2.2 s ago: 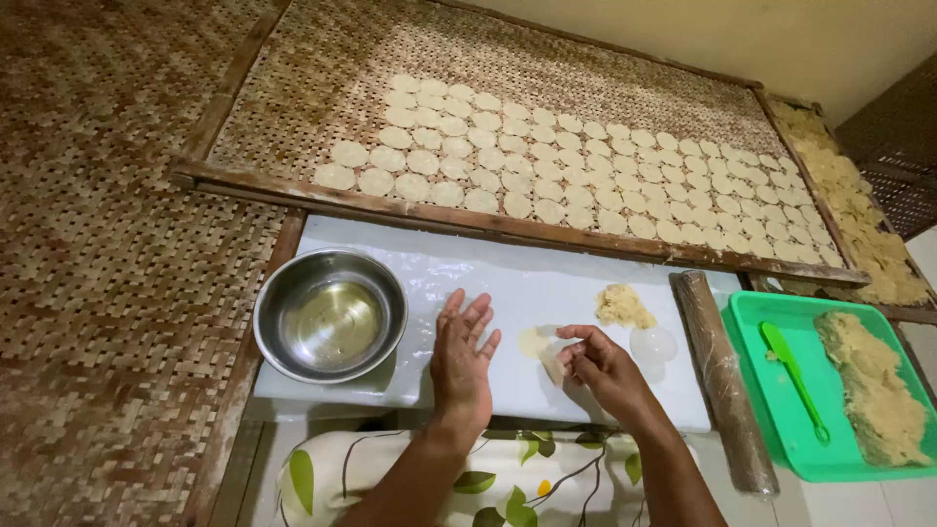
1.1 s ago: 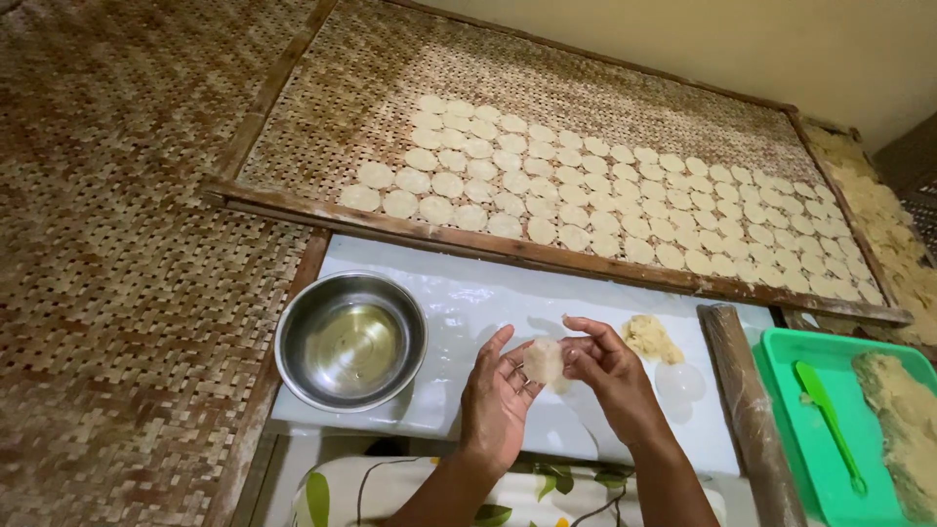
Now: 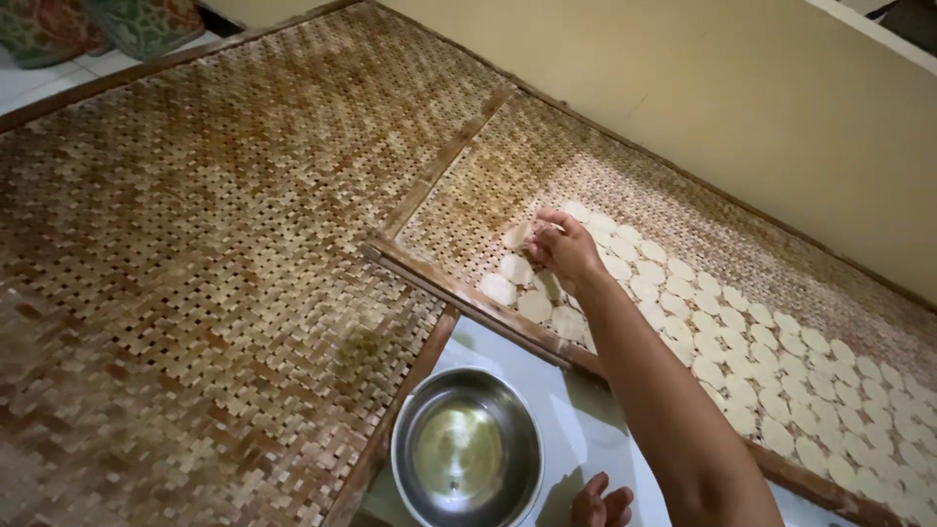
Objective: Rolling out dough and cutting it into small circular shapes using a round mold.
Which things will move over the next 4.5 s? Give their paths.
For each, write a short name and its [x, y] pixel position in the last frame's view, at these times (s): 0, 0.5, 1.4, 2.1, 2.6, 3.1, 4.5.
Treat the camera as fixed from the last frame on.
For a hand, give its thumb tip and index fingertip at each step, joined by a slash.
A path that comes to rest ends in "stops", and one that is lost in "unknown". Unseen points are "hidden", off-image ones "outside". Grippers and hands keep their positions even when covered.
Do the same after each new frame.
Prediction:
thin round dough disc: [517, 236] [523, 244] [519, 248] [531, 254] stops
thin round dough disc: outside outside outside outside outside outside [535, 224]
right hand: [542, 229]/[539, 214] [550, 244]/[545, 229] [547, 259]/[539, 235] [688, 418]/[685, 403] outside outside [553, 213]/[551, 204]

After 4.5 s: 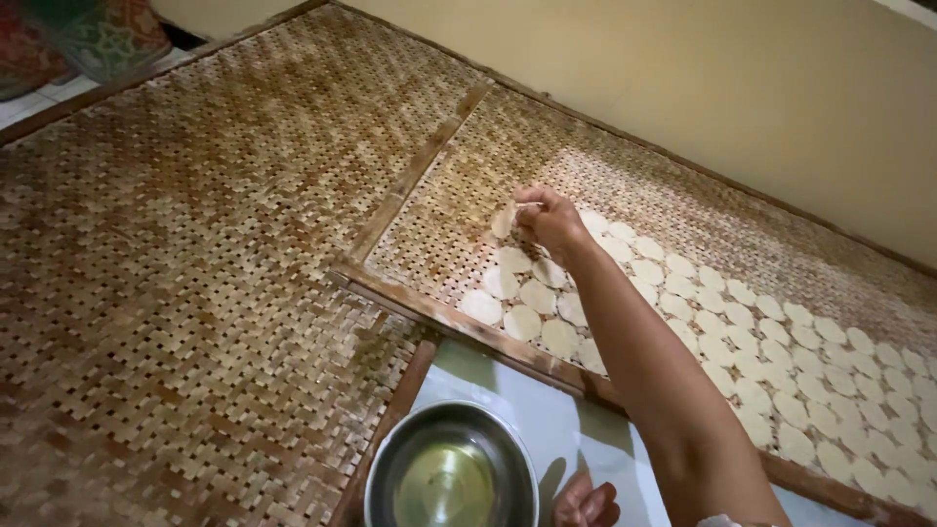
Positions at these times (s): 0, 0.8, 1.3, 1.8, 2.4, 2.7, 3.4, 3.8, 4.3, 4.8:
left hand: [572, 494]/[594, 466] [570, 495]/[570, 489] [567, 504]/[572, 485] unknown
right hand: [520, 207]/[517, 199] [530, 223]/[526, 213] [533, 238]/[524, 221] [565, 261]/[542, 231] outside/[787, 518] outside/[766, 524] outside outside outside outside

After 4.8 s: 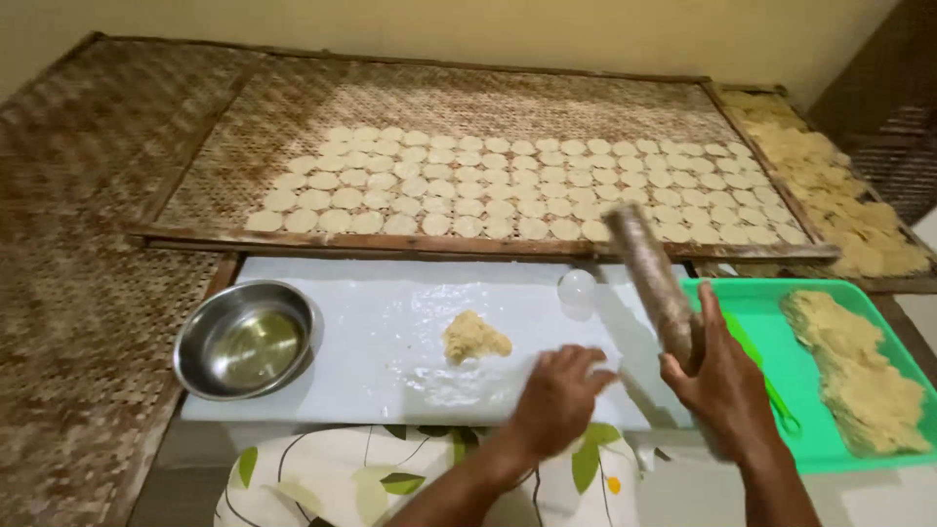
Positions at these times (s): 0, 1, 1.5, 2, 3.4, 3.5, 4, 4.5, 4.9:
small lump of yellow dough: [474, 338] [481, 327] [490, 366] [490, 322] [490, 340] [486, 341] [485, 359] [488, 336] [488, 369]
plastic-wrapped wooden rolling pin: [676, 325] [480, 305] [494, 320] [491, 311] [492, 355] [490, 353] [478, 300] [486, 334] [470, 314]
left hand: [588, 383]/[601, 373] [465, 336]/[451, 293] [461, 315]/[443, 311] [453, 317]/[450, 285] [476, 400]/[461, 356] [478, 400]/[462, 360] [464, 307]/[455, 261] [469, 370]/[452, 322] [451, 381]/[440, 325]
right hand: [656, 360]/[701, 284] [510, 335]/[508, 301] [523, 362]/[515, 310] [517, 341]/[511, 298] [535, 415]/[524, 351] [531, 415]/[523, 347] [515, 313]/[502, 281] [523, 368]/[523, 321] [562, 349]/[560, 313]

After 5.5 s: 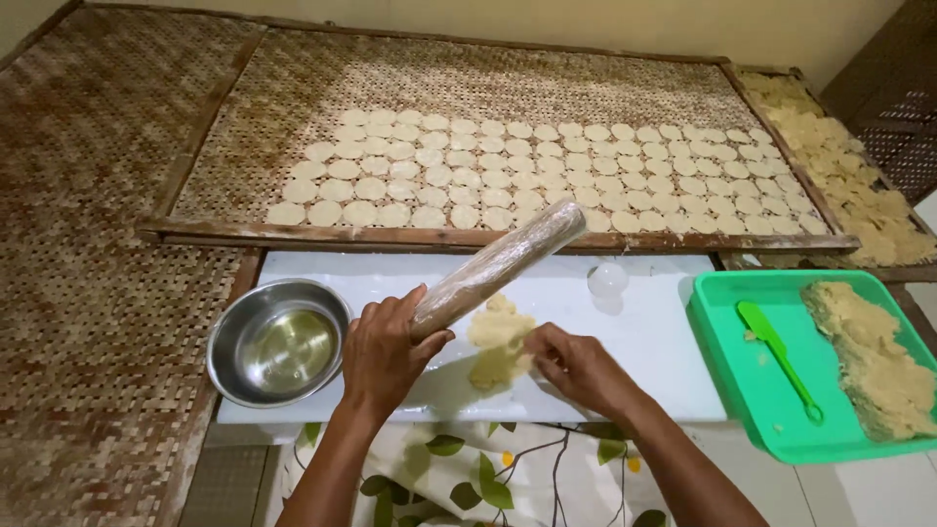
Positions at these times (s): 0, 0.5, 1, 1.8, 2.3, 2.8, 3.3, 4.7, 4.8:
small lump of yellow dough: [499, 343] [500, 353] [497, 317] [503, 316] [502, 328] [498, 312] [502, 330] stops
plastic-wrapped wooden rolling pin: [476, 281] [486, 318] [506, 339] [513, 343] [508, 369] [504, 341] [510, 374] [505, 346] [506, 353]
left hand: [449, 339]/[421, 287] [451, 363]/[439, 313] [473, 331]/[456, 288] [470, 368]/[467, 320] [481, 372]/[464, 328] [463, 308]/[457, 267] [465, 370]/[449, 325] [465, 330]/[450, 287] [467, 342]/[450, 297]
right hand: [537, 362]/[531, 350] [568, 331]/[550, 309] [542, 309]/[532, 279] [557, 376]/[537, 315] [538, 381]/[535, 332] [535, 320]/[525, 283] [550, 372]/[548, 328] [535, 327]/[533, 284] [537, 340]/[538, 294]

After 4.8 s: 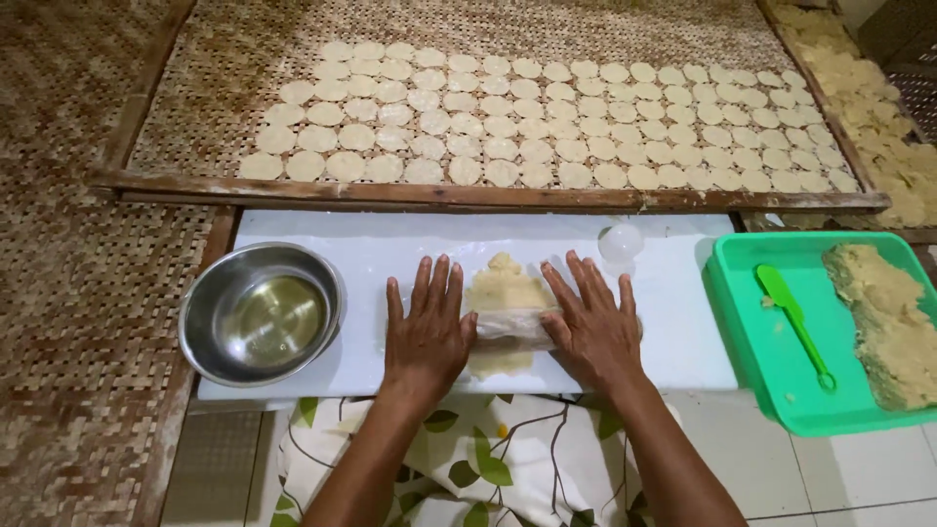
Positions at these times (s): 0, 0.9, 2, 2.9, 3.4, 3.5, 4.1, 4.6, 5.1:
small lump of yellow dough: [504, 300] [504, 315] [496, 299] [507, 289] [499, 304] [505, 303] [494, 314] [520, 336] [507, 331]
plastic-wrapped wooden rolling pin: [512, 329] [498, 237] [491, 246] [494, 244] [493, 246] [489, 243] [490, 246] [508, 307] [508, 298]
left hand: [471, 317]/[453, 268] [443, 295]/[412, 227] [439, 302]/[403, 234] [439, 302]/[402, 231] [437, 304]/[401, 232] [437, 303]/[399, 232] [438, 304]/[400, 233] [462, 338]/[453, 268] [462, 277]/[439, 242]
right hand: [545, 316]/[548, 267] [522, 372]/[525, 339] [542, 318]/[510, 299] [495, 338]/[472, 322] [520, 288]/[504, 273] [524, 266]/[525, 262] [516, 304]/[512, 295] [564, 283]/[559, 261] [548, 271]/[538, 244]

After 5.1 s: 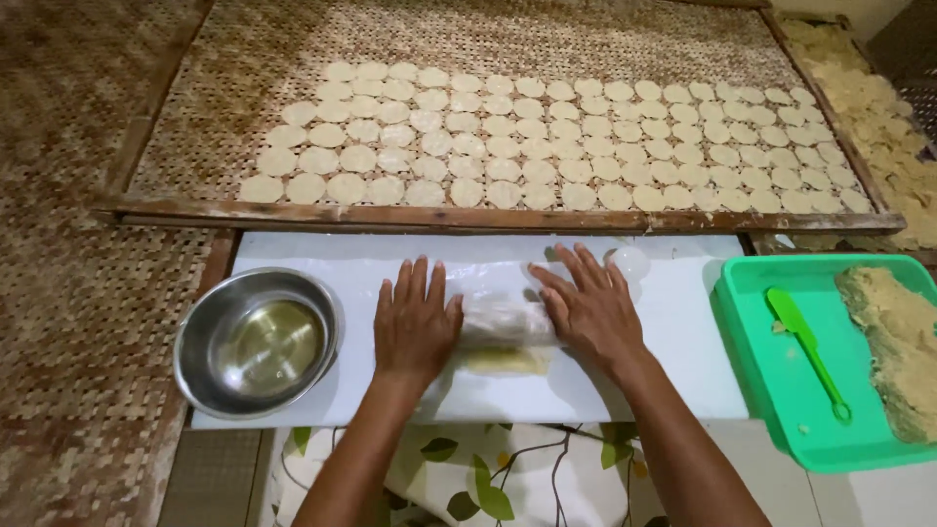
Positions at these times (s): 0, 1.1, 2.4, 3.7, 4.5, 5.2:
small lump of yellow dough: [505, 356] [515, 336] [508, 369] [515, 349] [497, 344] [513, 344]
plastic-wrapped wooden rolling pin: [507, 322] [516, 371] [516, 338] [518, 381] [499, 288] [496, 303]
left hand: [460, 301]/[437, 265] [486, 386]/[459, 318] [473, 310]/[455, 262] [468, 401]/[461, 330] [442, 341]/[405, 266] [449, 350]/[425, 274]
right hand: [547, 295]/[537, 266] [549, 395]/[547, 327] [556, 308]/[552, 269] [556, 398]/[568, 336] [515, 345]/[507, 333] [612, 324]/[588, 303]

